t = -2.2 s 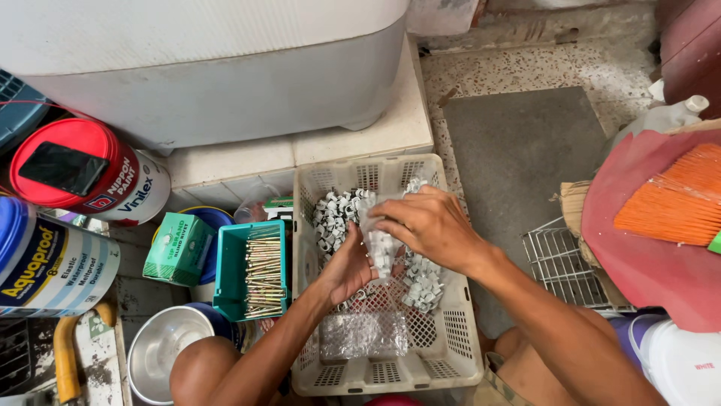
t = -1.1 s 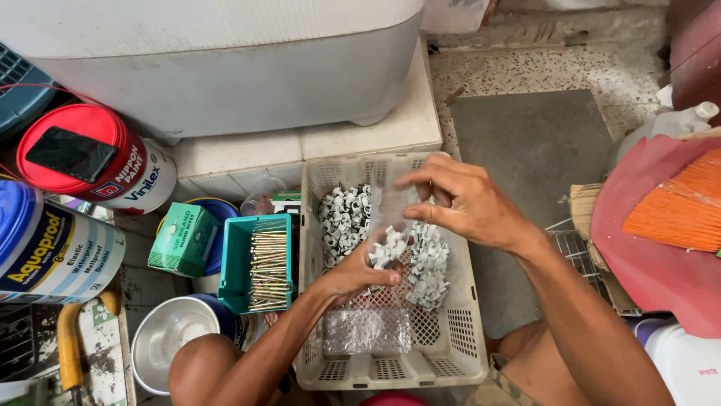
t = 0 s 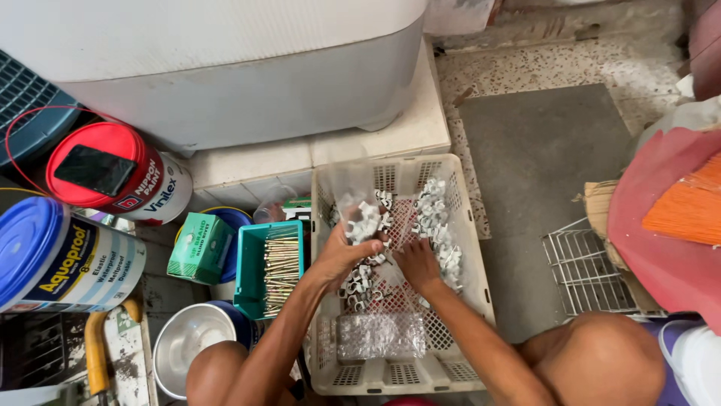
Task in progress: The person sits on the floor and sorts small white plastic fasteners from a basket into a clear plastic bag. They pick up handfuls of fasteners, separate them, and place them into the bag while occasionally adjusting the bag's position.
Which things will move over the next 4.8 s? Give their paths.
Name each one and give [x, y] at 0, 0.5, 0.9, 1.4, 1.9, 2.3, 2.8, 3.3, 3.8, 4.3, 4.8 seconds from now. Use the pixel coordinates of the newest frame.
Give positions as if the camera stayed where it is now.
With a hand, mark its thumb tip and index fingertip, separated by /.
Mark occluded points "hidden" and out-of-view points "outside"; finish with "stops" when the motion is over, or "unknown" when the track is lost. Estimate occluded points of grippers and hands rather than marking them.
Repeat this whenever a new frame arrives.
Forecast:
clear plastic bag of white clips: [356, 205] [361, 208] [382, 219] [367, 213] [366, 206] [368, 210] [376, 213] [391, 221] [390, 219] [364, 204] [361, 206]
white cable clip: hidden [400, 203] [409, 161] hidden hidden hidden hidden hidden hidden hidden hidden
white cable clip: hidden hidden hidden hidden hidden hidden [406, 178] [424, 180] hidden hidden hidden
left hand: [381, 248]/[372, 207] [382, 246]/[370, 204] [386, 259]/[373, 210] [387, 252]/[373, 205] [386, 248]/[371, 199] [388, 251]/[372, 204] [388, 251]/[374, 203] [401, 259]/[391, 214] [394, 258]/[386, 214] [384, 242]/[371, 200] [384, 244]/[370, 198]
right hand: [406, 265]/[405, 258] [396, 214]/[390, 200] [404, 174]/[413, 126] [416, 131]/[415, 131] [380, 263]/[378, 251] [370, 256]/[373, 239] [406, 187]/[404, 178] [426, 178]/[428, 135] [423, 174]/[417, 157] [386, 247]/[383, 241] [390, 268]/[379, 257]

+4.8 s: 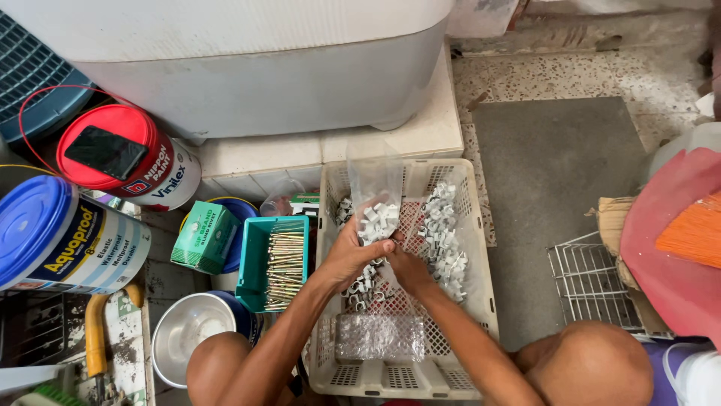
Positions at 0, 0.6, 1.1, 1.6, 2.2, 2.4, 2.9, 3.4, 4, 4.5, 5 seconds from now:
clear plastic bag of white clips: [376, 205] [398, 217] [409, 224] [398, 221] [382, 205] [381, 204] [384, 220] [395, 226] [412, 229] [411, 239] [401, 223]
white cable clip: hidden [414, 173] [438, 167] hidden hidden hidden hidden hidden hidden hidden hidden
left hand: [397, 244]/[385, 198] [403, 254]/[395, 210] [403, 261]/[397, 215] [403, 257]/[396, 211] [399, 249]/[388, 203] [398, 248]/[389, 196] [410, 265]/[396, 219] [411, 267]/[399, 224] [412, 265]/[408, 217] [416, 272]/[409, 235] [411, 269]/[403, 232]
right hand: [397, 268]/[387, 256] [421, 189]/[422, 177] [445, 171]/[448, 139] [428, 179]/[415, 165] [394, 255]/[388, 250] [379, 263]/[370, 252] [394, 263]/[396, 254] [411, 248]/[408, 230] [448, 172]/[443, 157] [417, 220]/[420, 210] [441, 172]/[436, 174]

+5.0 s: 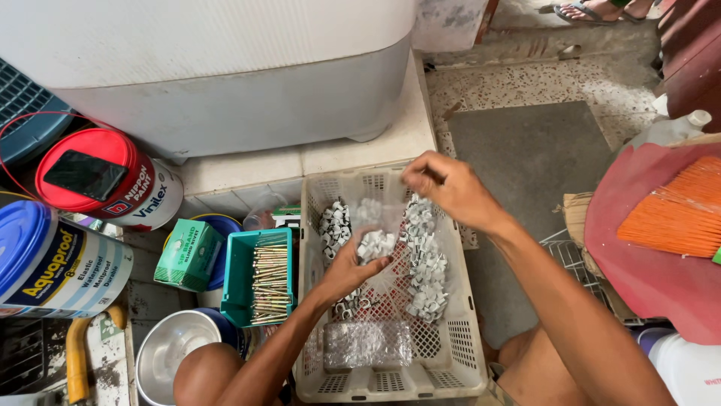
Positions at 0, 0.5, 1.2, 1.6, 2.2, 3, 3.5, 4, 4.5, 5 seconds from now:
clear plastic bag of white clips: [379, 229] [373, 223] [372, 219] [383, 225] [386, 227] [376, 213] [361, 215] [372, 210] [383, 206] [382, 205]
left hand: [390, 272]/[381, 238] [384, 252]/[373, 211] [379, 251]/[371, 214] [384, 257]/[378, 221] [387, 261]/[380, 230] [356, 226]/[358, 218] [328, 215]/[353, 211] [353, 235]/[355, 214] [376, 239]/[373, 212] [369, 238]/[366, 219]
right hand: [406, 177]/[404, 179] [377, 236]/[378, 232] [371, 235]/[360, 226] [415, 167]/[419, 160] [404, 201]/[409, 195] [406, 188]/[414, 186] [394, 210]/[393, 203] [420, 188]/[414, 184] [425, 169]/[425, 161] [427, 170]/[427, 161]

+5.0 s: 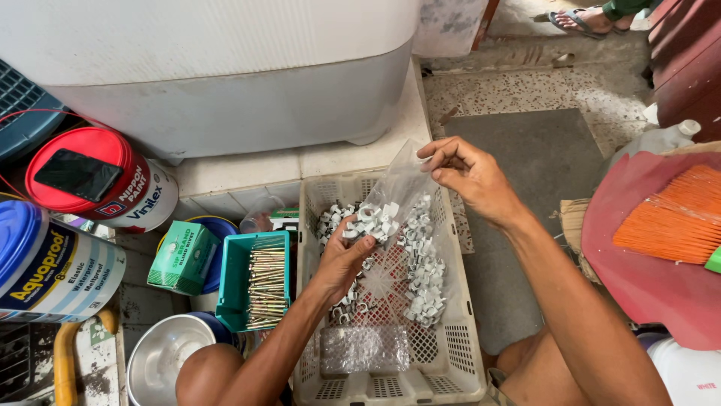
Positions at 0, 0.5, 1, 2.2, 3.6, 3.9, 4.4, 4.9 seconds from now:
clear plastic bag of white clips: [384, 209] [371, 208] [364, 215] [338, 214] [333, 228] [350, 197] [371, 219] [374, 232]
white cable clip: hidden hidden hidden hidden [388, 253] [397, 240] [440, 187] [419, 200]
left hand: [370, 241]/[366, 222] [340, 216]/[354, 211] [331, 212]/[347, 217] [305, 214]/[315, 213] [292, 224]/[310, 223] [314, 190]/[333, 195] [349, 232]/[353, 223] [352, 242]/[356, 241]
right hand: [430, 175]/[431, 166] [423, 187]/[421, 178] [404, 205]/[401, 200] [376, 274]/[372, 262] [380, 266]/[377, 246] [397, 231]/[392, 231] [449, 174]/[450, 158] [440, 201]/[440, 186]

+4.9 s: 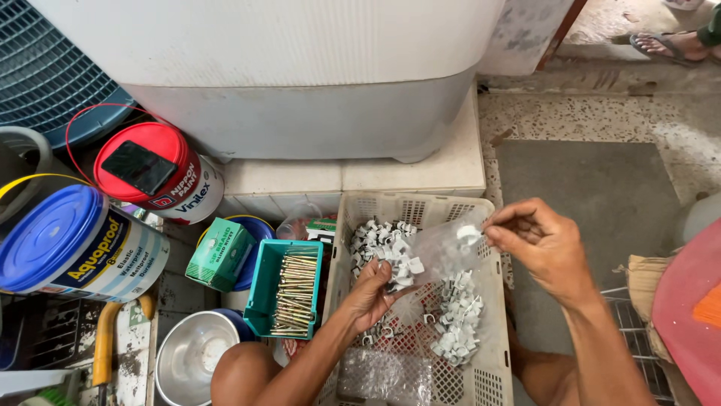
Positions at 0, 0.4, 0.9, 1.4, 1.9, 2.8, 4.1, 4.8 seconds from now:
clear plastic bag of white clips: [415, 258] [416, 264] [416, 274] [414, 274] [403, 273] [409, 277] [398, 256] [403, 251]
white cable clip: [469, 233] [449, 247] hidden hidden hidden hidden hidden hidden
left hand: [389, 263]/[393, 261] [388, 267]/[399, 255] [388, 267]/[404, 261] [386, 270]/[402, 257] [380, 273]/[398, 254] [392, 269]/[397, 252] [358, 240]/[382, 225] [364, 237]/[386, 221]
right hand: [493, 238]/[495, 222] [467, 250]/[475, 244] [451, 264]/[458, 261] [442, 276]/[445, 267] [411, 272]/[417, 267] [472, 277]/[413, 264] [416, 302]/[412, 299] [414, 303]/[410, 294]

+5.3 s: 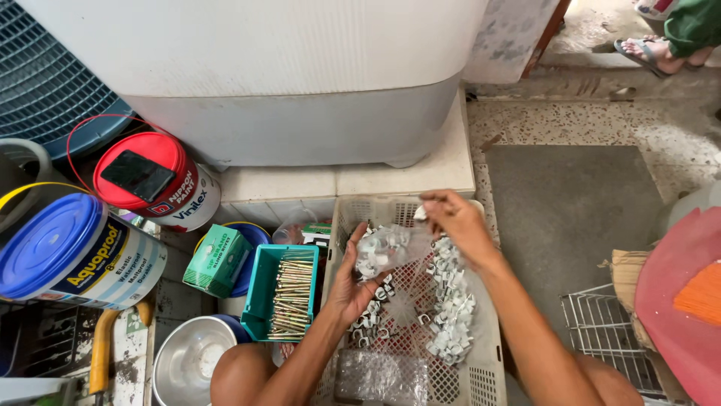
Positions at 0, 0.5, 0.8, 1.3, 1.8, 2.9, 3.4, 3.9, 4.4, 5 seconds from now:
white cable clip: [420, 212] [415, 241] hidden hidden hidden hidden hidden hidden hidden hidden
white cable clip: hidden hidden hidden hidden hidden hidden hidden hidden [423, 198] [413, 225]
left hand: [349, 241]/[364, 225] [357, 243]/[373, 232] [363, 250]/[369, 237] [355, 246]/[369, 235] [341, 239]/[360, 228] [351, 240]/[377, 233] [351, 237]/[379, 233] [343, 236]/[374, 233] [345, 238]/[370, 235] [352, 242]/[377, 240]
right hand: [425, 206]/[420, 198] [415, 236]/[417, 223] [415, 233]/[428, 235] [431, 214]/[427, 217] [411, 226]/[410, 225] [395, 285]/[392, 275] [397, 289]/[392, 282] [399, 292]/[393, 288] [422, 207]/[422, 190] [418, 233]/[418, 221]

